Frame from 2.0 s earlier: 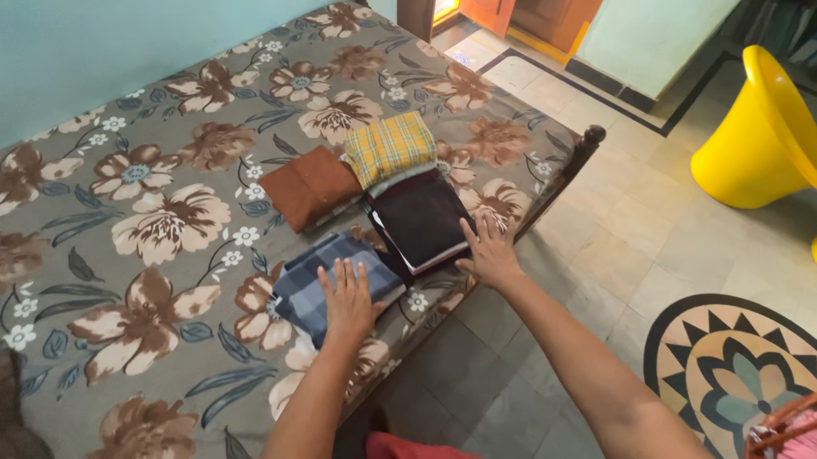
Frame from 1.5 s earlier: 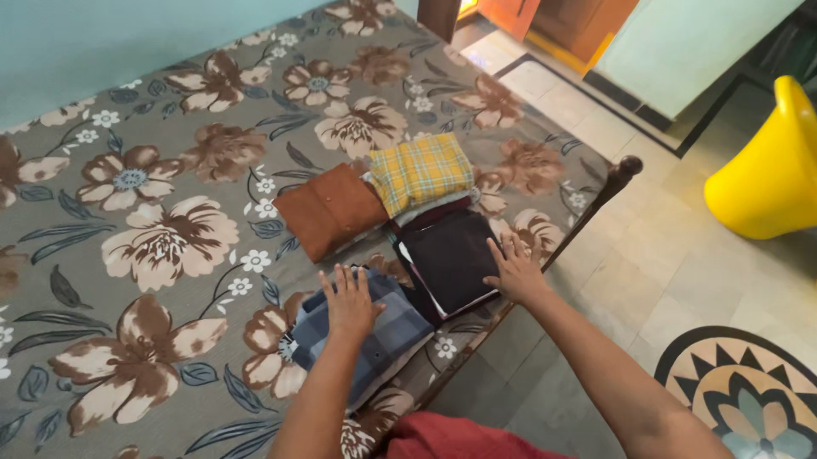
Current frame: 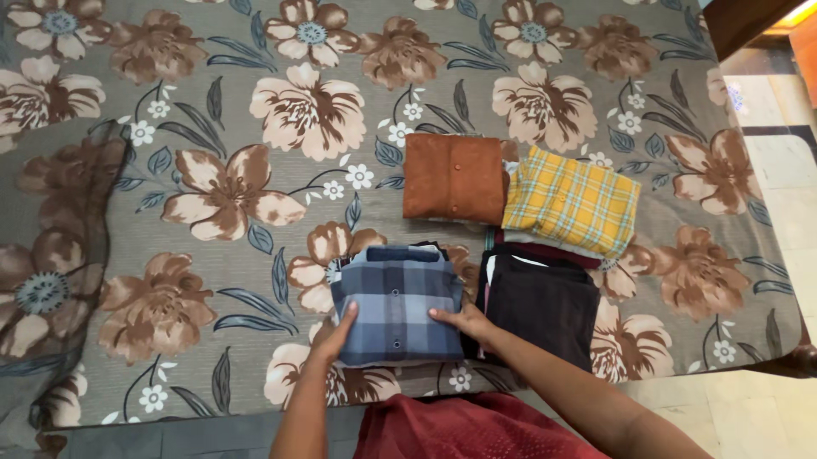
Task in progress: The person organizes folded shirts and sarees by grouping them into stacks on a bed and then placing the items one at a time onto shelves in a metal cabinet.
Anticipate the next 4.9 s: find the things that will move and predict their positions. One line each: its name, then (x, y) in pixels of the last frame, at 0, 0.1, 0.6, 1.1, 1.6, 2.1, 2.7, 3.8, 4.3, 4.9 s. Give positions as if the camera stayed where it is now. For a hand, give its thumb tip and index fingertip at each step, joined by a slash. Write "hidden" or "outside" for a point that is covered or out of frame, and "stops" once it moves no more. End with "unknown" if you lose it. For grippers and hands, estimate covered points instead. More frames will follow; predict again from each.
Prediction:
clothes stack topped with blue checked shirt: (397, 307) (401, 299) (402, 293) (388, 308) (393, 310) (401, 297) (394, 305) outside hidden hidden
left hand: (353, 306)/(332, 317) (360, 294)/(338, 310) (359, 288)/(347, 306) (370, 297)/(329, 267) (350, 310)/(340, 315) (362, 296)/(357, 310) (356, 301)/(359, 310) outside unknown
right hand: (434, 310)/(450, 297) (435, 298)/(448, 299) (433, 286)/(447, 286) (405, 334)/(400, 282) (432, 328)/(451, 307) (436, 308)/(445, 304) (436, 308)/(431, 313) outside outside outside

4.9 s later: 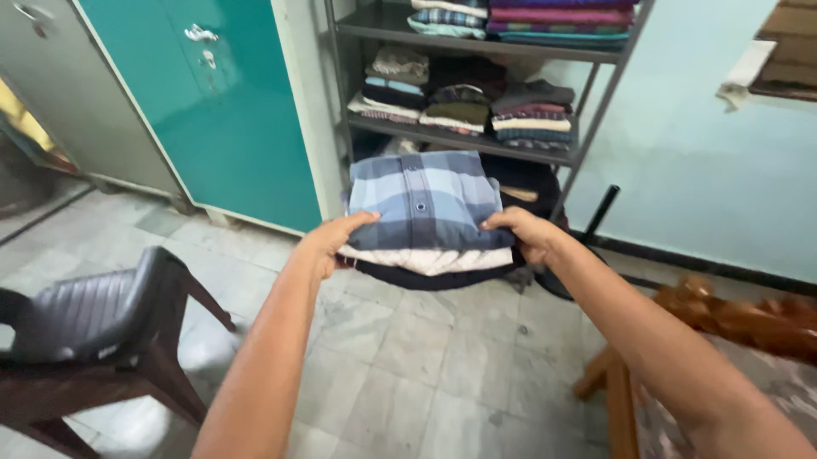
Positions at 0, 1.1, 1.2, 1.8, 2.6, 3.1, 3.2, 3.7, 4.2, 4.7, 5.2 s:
clothes stack topped with blue checked shirt: (423, 214) (364, 67) (361, 55) outside outside outside outside hidden hidden hidden hidden
left hand: (375, 216)/(376, 228) (337, 99)/(335, 112) (334, 86)/(332, 100) outside/(317, 10) (350, 34)/outside (365, 42)/(363, 6) (378, 66)/(379, 33) (469, 161)/(487, 124) (533, 347)/(588, 305) outside outside
right hand: (486, 225)/(479, 229) (418, 105)/(415, 105) (415, 96)/(412, 95) (390, 4)/(394, 2) (372, 26)/outside (367, 50)/(362, 18) (380, 76)/(377, 44) (480, 184)/(503, 145) (550, 396)/(617, 383) outside unknown

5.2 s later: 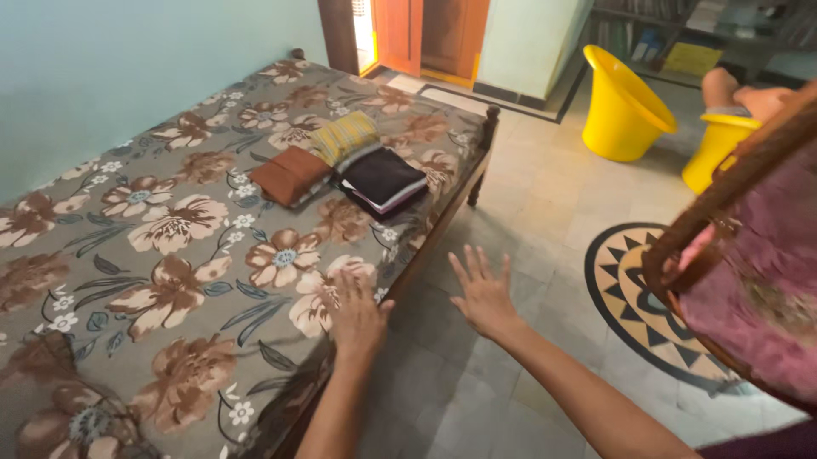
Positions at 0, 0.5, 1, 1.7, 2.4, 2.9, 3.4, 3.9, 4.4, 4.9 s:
clothes stack topped with yellow plaid shirt: (345, 138) (345, 138) (345, 138) (345, 138) (368, 120) (363, 125) (365, 131) (369, 138) (364, 140) (361, 117)
left hand: (392, 301)/(362, 271) (418, 223)/(393, 196) (398, 192)/(375, 174) (355, 191)/(332, 184) (364, 169)/(361, 185) (361, 172)/(367, 183) (359, 154)/(368, 173) (360, 148)/(362, 177) (354, 148)/(361, 181) (346, 135)/(358, 160)
right hand: (453, 300)/(454, 255) (464, 221)/(465, 183) (434, 186)/(430, 154) (406, 168)/(398, 140) (381, 147)/(365, 129) (370, 128)/(355, 119) (386, 121)/(392, 130) (391, 130)/(396, 151) (384, 131)/(393, 152) (373, 102)/(381, 122)

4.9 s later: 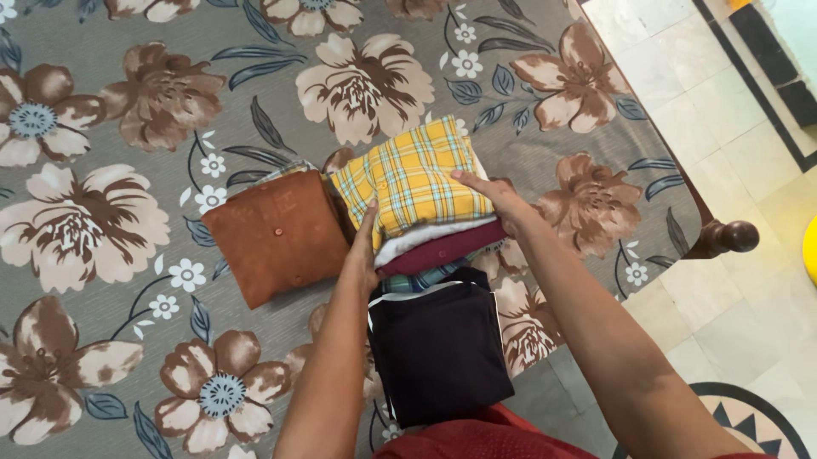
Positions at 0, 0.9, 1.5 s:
clothes stack topped with yellow plaid shirt: (415, 191) outside (175, 430)
left hand: (371, 204)/(383, 221) outside (174, 458)/(173, 457)
right hand: (459, 175)/(458, 191) (48, 384)/(84, 333) (236, 392)/(242, 339)

